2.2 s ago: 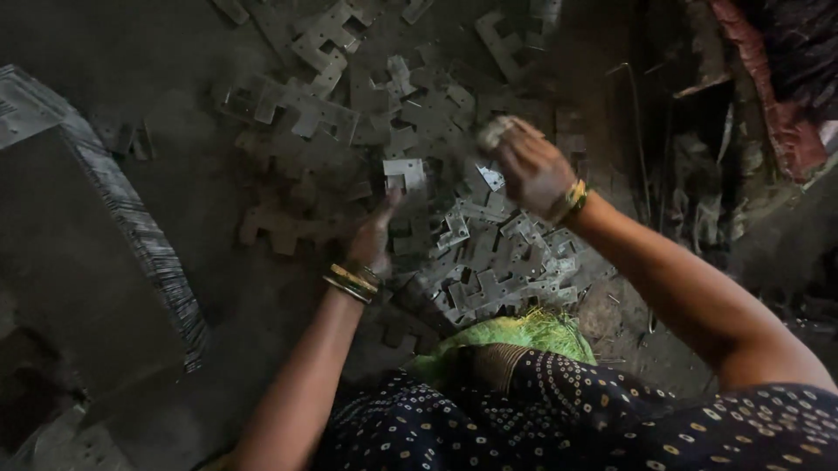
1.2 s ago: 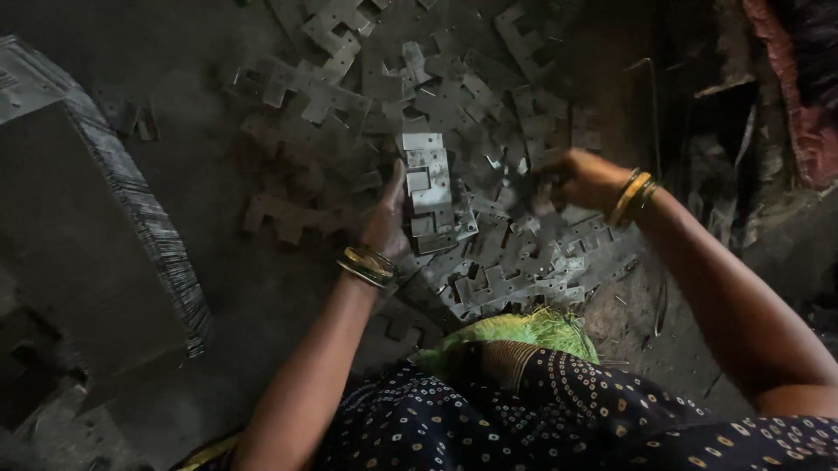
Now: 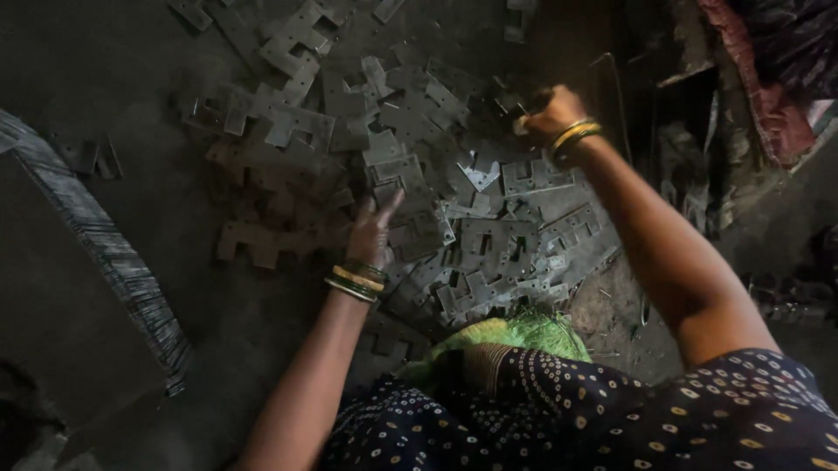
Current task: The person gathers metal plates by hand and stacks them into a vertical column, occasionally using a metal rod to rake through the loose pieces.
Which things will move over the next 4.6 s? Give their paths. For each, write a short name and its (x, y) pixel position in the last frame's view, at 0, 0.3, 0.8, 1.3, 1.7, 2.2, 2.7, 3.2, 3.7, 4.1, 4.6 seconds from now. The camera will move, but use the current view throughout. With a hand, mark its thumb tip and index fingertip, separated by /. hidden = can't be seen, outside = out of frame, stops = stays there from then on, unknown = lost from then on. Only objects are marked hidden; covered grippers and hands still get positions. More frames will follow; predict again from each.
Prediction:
stack of E-shaped metal plates: (403, 207) (418, 208) (420, 202) (402, 200) (406, 214) (414, 207) (405, 211) (421, 201) (392, 202) (393, 197) (386, 198)
E-shaped metal plate: (504, 102) (433, 189) hidden hidden hidden hidden hidden hidden hidden hidden hidden
left hand: (392, 192)/(388, 184) (390, 186)/(419, 173) (417, 225)/(419, 206) (379, 185)/(415, 182) (396, 199)/(411, 193) (384, 185)/(417, 179) (383, 188)/(408, 184) (415, 211)/(423, 201) (377, 205)/(395, 191) (380, 190)/(393, 176) (362, 183)/(388, 173)
right hand: (514, 127)/(531, 103) (539, 163)/(527, 119) (537, 144)/(568, 127) (486, 163)/(499, 134) (492, 171)/(507, 131) (486, 180)/(497, 152) (508, 174)/(519, 151) (477, 113)/(467, 109) (469, 92)/(468, 71) (459, 99)/(454, 54) (473, 110)/(470, 87)

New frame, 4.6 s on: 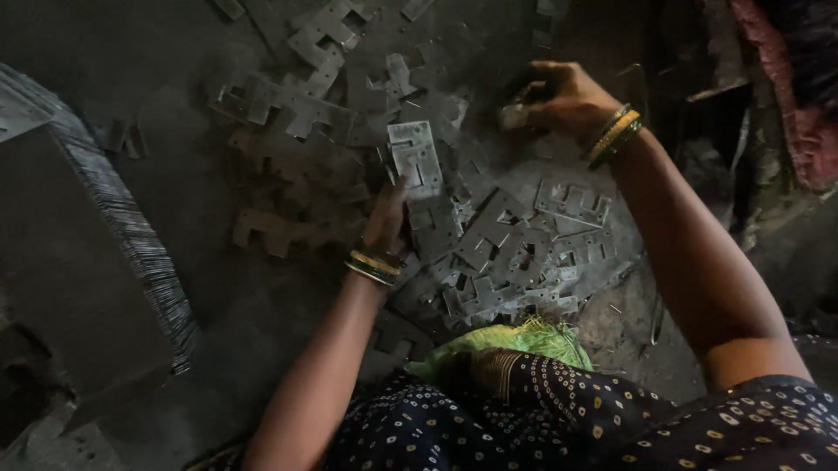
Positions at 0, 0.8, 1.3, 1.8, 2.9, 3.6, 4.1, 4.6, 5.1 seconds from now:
stack of E-shaped metal plates: (422, 186) (430, 185) (410, 208) (398, 225) (385, 230) (388, 224) (385, 216) (384, 222) (390, 209)
left hand: (401, 167)/(427, 161) (379, 164)/(395, 149) (374, 183)/(409, 173) (353, 206)/(384, 188) (346, 215)/(378, 201) (356, 230)/(362, 193) (337, 199)/(370, 187) (356, 216)/(375, 204) (379, 213)/(391, 199)
right hand: (522, 108)/(520, 83) (519, 141)/(527, 116) (520, 207)/(504, 195) (467, 147)/(465, 134) (479, 160)/(447, 134) (456, 97)/(472, 82) (447, 170)/(445, 144) (498, 128)/(498, 105) (455, 219)/(445, 198)

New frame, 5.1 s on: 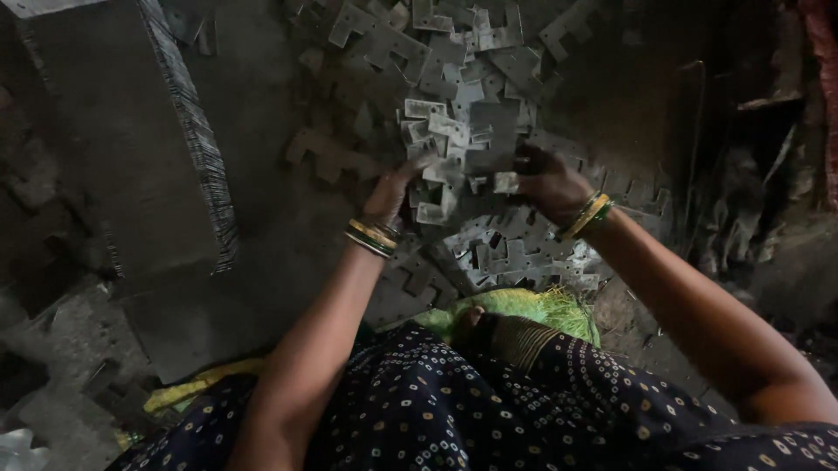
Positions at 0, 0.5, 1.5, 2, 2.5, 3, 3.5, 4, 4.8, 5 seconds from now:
stack of E-shaped metal plates: (432, 164) (445, 167) (449, 169) (452, 173) (450, 176) (443, 180) (415, 193) (414, 182) (403, 194) (409, 194)
left hand: (423, 164)/(433, 156) (439, 173)/(445, 172) (436, 163)/(452, 172) (440, 176)/(453, 177) (443, 182)/(457, 179) (423, 166)/(450, 174) (397, 177)/(424, 177) (398, 180)/(417, 180) (377, 171)/(383, 154) (387, 180)/(404, 169)
right hand: (503, 176)/(493, 157) (506, 183)/(501, 160) (525, 185)/(522, 167) (510, 194)/(509, 165) (504, 195)/(506, 166) (518, 171)/(522, 153) (546, 160)/(545, 121) (555, 148)/(554, 140) (534, 148)/(542, 138) (558, 136)/(557, 127)

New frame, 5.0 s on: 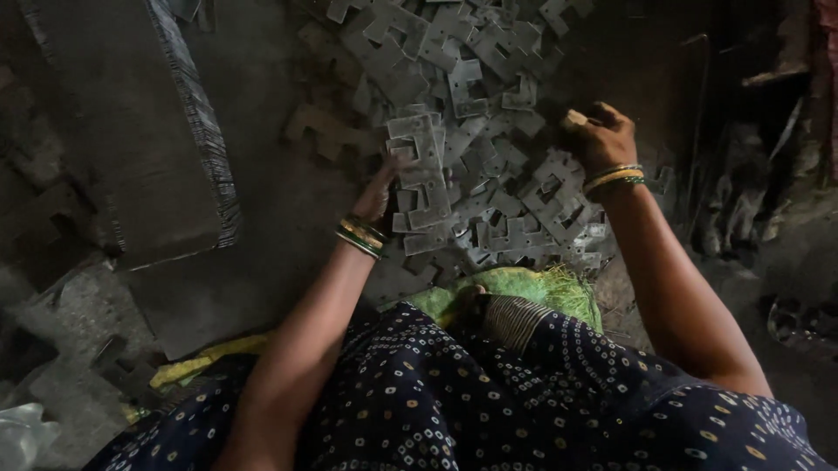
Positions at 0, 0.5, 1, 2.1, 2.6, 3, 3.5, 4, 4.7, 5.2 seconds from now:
stack of E-shaped metal plates: (419, 179) (430, 173) (429, 182) (384, 185) (386, 188) (372, 195) (397, 192) (389, 192) (380, 185) (372, 186)
left hand: (398, 165)/(414, 154) (433, 177)/(449, 174) (424, 175)/(438, 171) (368, 176)/(388, 169) (364, 175)/(384, 172) (364, 185)/(379, 183) (377, 181)/(405, 183) (349, 161)/(387, 157) (345, 169)/(347, 148) (338, 169)/(364, 162)
right hand: (572, 119)/(571, 110) (481, 193)/(474, 177) (600, 192)/(603, 177) (446, 116)/(476, 80) (533, 164)/(549, 121) (467, 172)/(450, 147) (474, 149)/(462, 142) (485, 168)/(473, 138) (456, 199)/(429, 169) (462, 202)/(437, 166)

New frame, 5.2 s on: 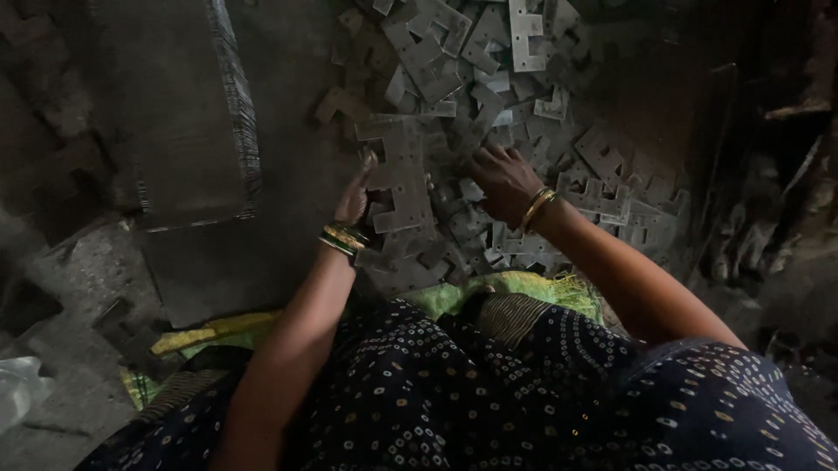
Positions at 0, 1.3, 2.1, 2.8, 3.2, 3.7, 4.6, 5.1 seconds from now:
stack of E-shaped metal plates: (398, 182) (391, 189) (388, 182) (323, 134) (219, 90) (159, 145) (144, 157) (142, 157)
left hand: (368, 162)/(392, 159) (356, 163)/(389, 167) (367, 176)/(388, 173) (313, 137)/(335, 137) (212, 137)/(196, 95) (142, 111)/(122, 91) outside/(26, 113) (2, 132)/(45, 121)
right hand: (483, 203)/(463, 166) (494, 132)/(495, 107) (498, 125)/(505, 108) (408, 169)/(384, 146) (245, 119)/(227, 24) (192, 153)/(171, 77) (177, 158)/(171, 73) (181, 169)/(134, 115)

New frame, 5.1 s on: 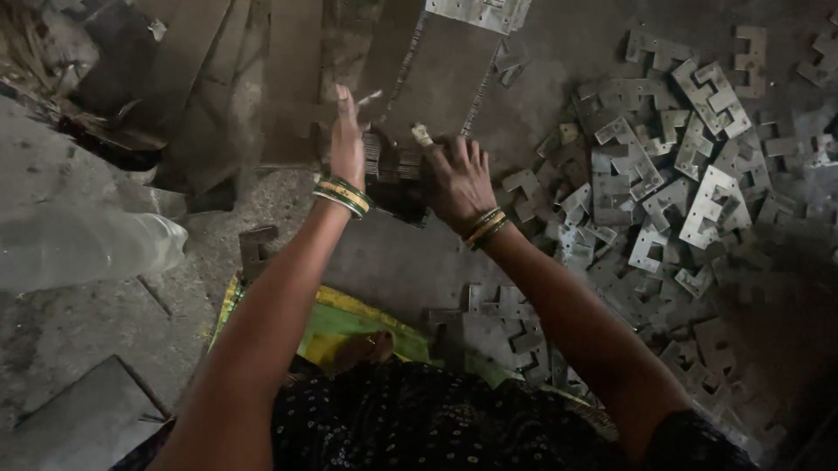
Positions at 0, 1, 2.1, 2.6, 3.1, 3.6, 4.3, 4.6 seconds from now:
stack of E-shaped metal plates: (397, 160) (418, 156) (421, 153) (420, 152) (414, 156) (492, 1) outside outside
left hand: (335, 94)/(343, 90) (392, 162)/(365, 127) (411, 165)/(396, 143) (404, 160)/(397, 146) (409, 149)/(373, 88) (423, 189)/(381, 98) outside outside
right hand: (419, 186)/(425, 134) (433, 183)/(462, 124) (428, 185)/(463, 116) (430, 181)/(458, 120) (425, 184)/(455, 124) (485, 58)/(554, 5) (509, 35)/outside (608, 85)/(657, 56)

